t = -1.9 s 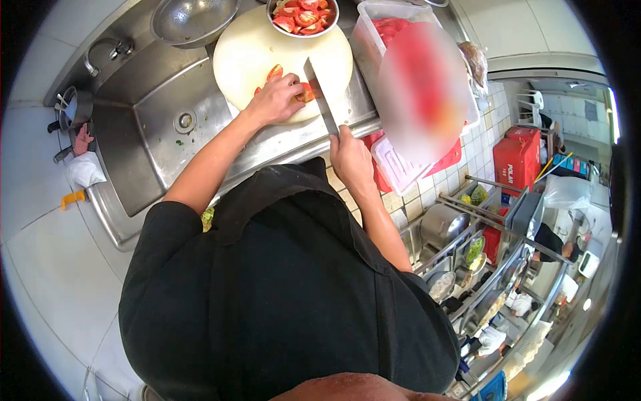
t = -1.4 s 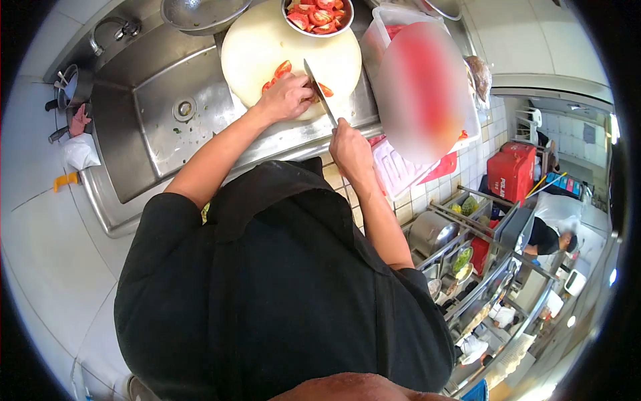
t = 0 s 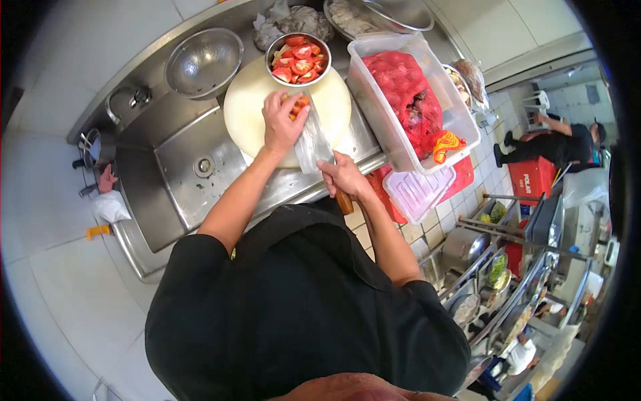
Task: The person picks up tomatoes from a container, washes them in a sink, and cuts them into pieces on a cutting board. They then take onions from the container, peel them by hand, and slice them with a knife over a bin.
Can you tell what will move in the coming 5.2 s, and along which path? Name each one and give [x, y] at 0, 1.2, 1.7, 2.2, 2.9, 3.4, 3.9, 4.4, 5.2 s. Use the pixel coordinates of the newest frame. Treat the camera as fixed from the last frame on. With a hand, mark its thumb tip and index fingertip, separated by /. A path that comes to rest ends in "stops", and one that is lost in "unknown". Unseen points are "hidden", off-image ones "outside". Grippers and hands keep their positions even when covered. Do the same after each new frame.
cleaver with wooden handle: [316, 148] [348, 150] [345, 121] [312, 111] [291, 121] stops
long knife with yellow handle: hidden hidden hidden hidden outside [145, 29] [178, 133] [180, 192] [155, 237]
red onion: hidden hidden [417, 88] [196, 178] [180, 235] [187, 198] [189, 183] [193, 183] [181, 244]
left hand: [306, 109]/[299, 95] [420, 98]/[421, 80] [424, 97]/[418, 80] [186, 176]/[192, 167] [177, 232]/[175, 227] [181, 200]/[179, 192] [182, 189]/[180, 175] [193, 186]/[181, 175] [189, 241]/[171, 242]
right hand: [318, 162]/[320, 167] [374, 164]/[367, 157] [368, 160]/[369, 141] [336, 121]/[332, 113] outside [119, 42]/[119, 41] [230, 155]/[225, 130] [228, 189]/[226, 166] [165, 235]/[185, 240]

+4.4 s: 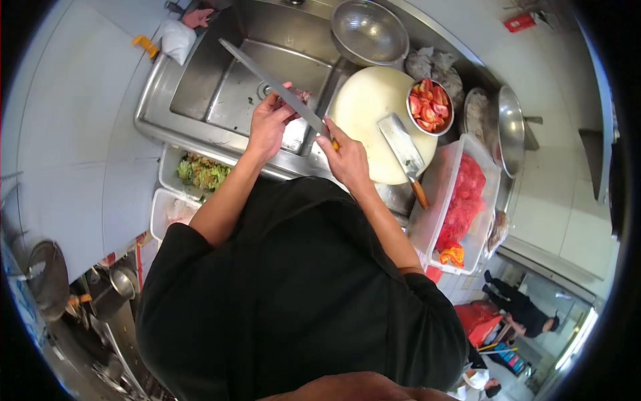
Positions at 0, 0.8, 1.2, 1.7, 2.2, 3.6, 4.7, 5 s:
long knife with yellow handle: [290, 98] [214, 102] [175, 144] [140, 187] [137, 183] [152, 151] [136, 167] [151, 153]
red onion: [294, 101] [223, 131] [166, 174] [145, 188] [152, 174] [147, 193] [159, 182] [151, 186]
left hand: [293, 104]/[291, 85] [233, 137]/[216, 121] [162, 179]/[159, 165] [143, 191]/[137, 182] [155, 176]/[147, 168] [138, 199]/[142, 184] [158, 188]/[154, 172] [150, 193]/[147, 173]
right hand: [320, 137]/[329, 119] [223, 111]/[231, 132] [176, 142]/[190, 156] [157, 182]/[163, 171] [157, 181]/[161, 165] [152, 146]/[171, 164] [158, 169]/[170, 171] [155, 156]/[169, 164]

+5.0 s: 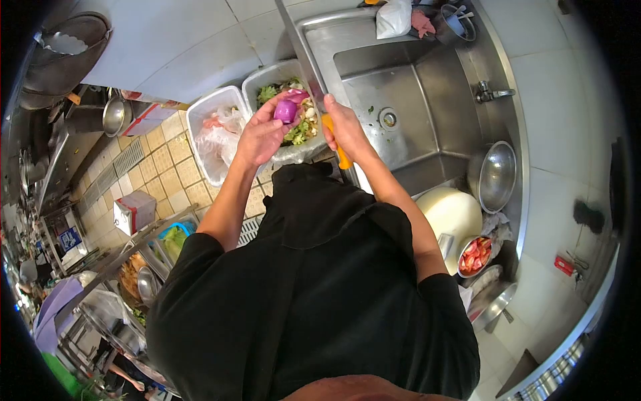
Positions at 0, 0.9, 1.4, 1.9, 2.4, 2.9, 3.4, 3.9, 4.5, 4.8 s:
long knife with yellow handle: [312, 82] [282, 83] [252, 87] [274, 93] [250, 92] [284, 80] [242, 95] [274, 89] [243, 103] [271, 90]
red onion: [285, 110] [271, 105] [274, 103] [278, 116] [278, 109] [273, 112] [275, 111] [273, 120] [274, 110] [276, 118]
left hand: [282, 117]/[290, 92] [274, 111]/[270, 91] [269, 104]/[274, 93] [274, 116]/[274, 101] [282, 113]/[276, 94] [272, 118]/[269, 95] [281, 117]/[272, 97] [277, 127]/[270, 103] [271, 116]/[270, 102] [272, 123]/[273, 105]
right hand: [324, 96]/[313, 109] [296, 96]/[292, 92] [286, 115]/[286, 99] [294, 108]/[292, 101] [290, 116]/[288, 100] [304, 98]/[298, 111] [284, 121]/[288, 104] [292, 107]/[291, 105] [283, 128]/[289, 109] [294, 109]/[292, 110]

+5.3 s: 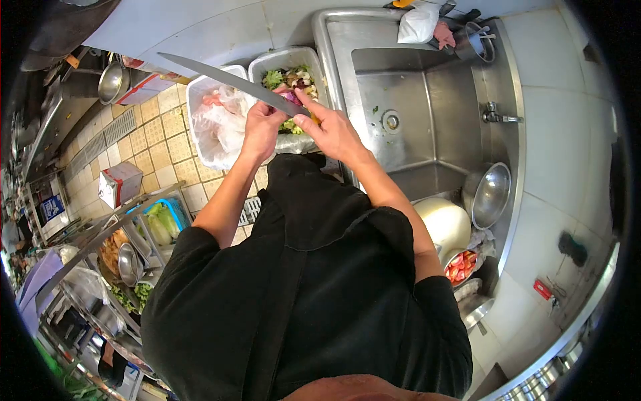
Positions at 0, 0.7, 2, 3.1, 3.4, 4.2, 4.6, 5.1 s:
long knife with yellow handle: [255, 90] [264, 84] [301, 88] [377, 359] [366, 372] [401, 357] [447, 240] [394, 136]
red onion: [289, 100] [277, 102] [270, 92] [418, 213] [437, 232] stops
red onion: hidden hidden hidden hidden hidden [417, 337] [439, 242] [395, 137]
red mesh onion bag: hidden hidden hidden [409, 346] [402, 333] [414, 329] stops
left hand: [289, 108]/[286, 88] [285, 107]/[281, 84] [261, 96]/[268, 80] [434, 299]/[447, 298] [392, 342]/[391, 341] [413, 340]/[427, 333] [439, 245]/[450, 235] [393, 145]/[399, 126]
right hand: [296, 118]/[302, 92] [300, 109]/[309, 90] [302, 107]/[305, 92] [368, 347]/[371, 346] [360, 362]/[363, 361] [385, 350]/[394, 350] [417, 276]/[420, 262] [389, 189]/[393, 175]

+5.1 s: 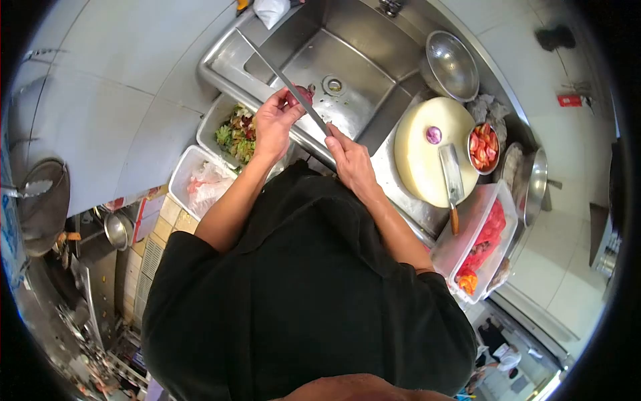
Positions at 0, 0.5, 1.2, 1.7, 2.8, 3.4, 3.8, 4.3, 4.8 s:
long knife with yellow handle: [298, 97] [280, 86] [244, 99] [195, 140] [215, 119] [177, 147] [179, 143] [207, 118] [179, 145]
red onion: [299, 97] [283, 107] [219, 139] [202, 137] [202, 151] [205, 143] stops
left hand: [302, 104]/[296, 87] [292, 116]/[276, 94] [209, 145]/[216, 126] [201, 142]/[200, 130] [198, 155]/[198, 143] [212, 146]/[204, 138] stops
right hand: [328, 137]/[331, 124] [293, 110]/[294, 112] [254, 101]/[265, 127] [229, 150]/[233, 135] [222, 119]/[231, 136] [207, 153]/[213, 129] [210, 153]/[217, 129] [223, 124]/[240, 146] [211, 152]/[219, 129]

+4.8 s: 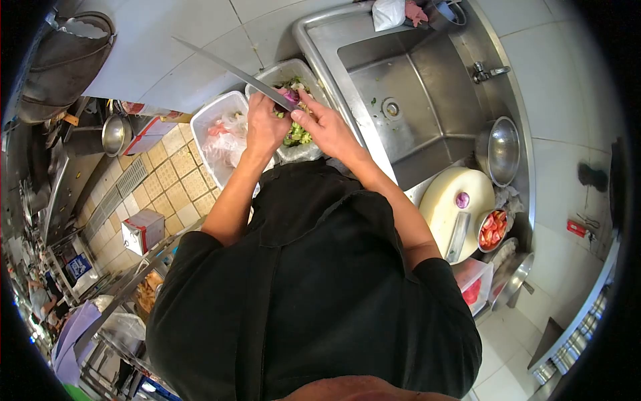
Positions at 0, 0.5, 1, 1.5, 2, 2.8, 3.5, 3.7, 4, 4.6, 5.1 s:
long knife with yellow handle: [259, 86] [305, 73] [272, 84] [299, 74] [277, 73] [313, 83] [449, 258] [414, 285] [428, 280] [429, 285] [422, 276]
red onion: [286, 98] [293, 102] [286, 98] [286, 103] [279, 99] [249, 94] [476, 190] [474, 195] [482, 228] stops
red mesh onion bag: [471, 292] [471, 292] [471, 292] [471, 292] [471, 292] [471, 292] [471, 292] [471, 292] [471, 292] [448, 306] [451, 313]
left hand: [289, 108]/[284, 91] [295, 109]/[287, 96] [288, 106]/[280, 89] [292, 111]/[286, 92] [287, 104]/[279, 90] [249, 95]/[246, 86] [476, 184]/[474, 178] [476, 190]/[484, 180] [469, 321]/[469, 319] [451, 297]/[452, 298] [450, 303]/[451, 303]
right hand: [294, 114]/[305, 95] [319, 87]/[314, 115] [294, 99]/[299, 91] [314, 86]/[307, 112] [298, 92]/[290, 101] [315, 81]/[305, 98] [432, 268]/[430, 261] [413, 291]/[411, 285] [408, 297]/[406, 289] [409, 300]/[407, 293] [409, 288]/[408, 281]

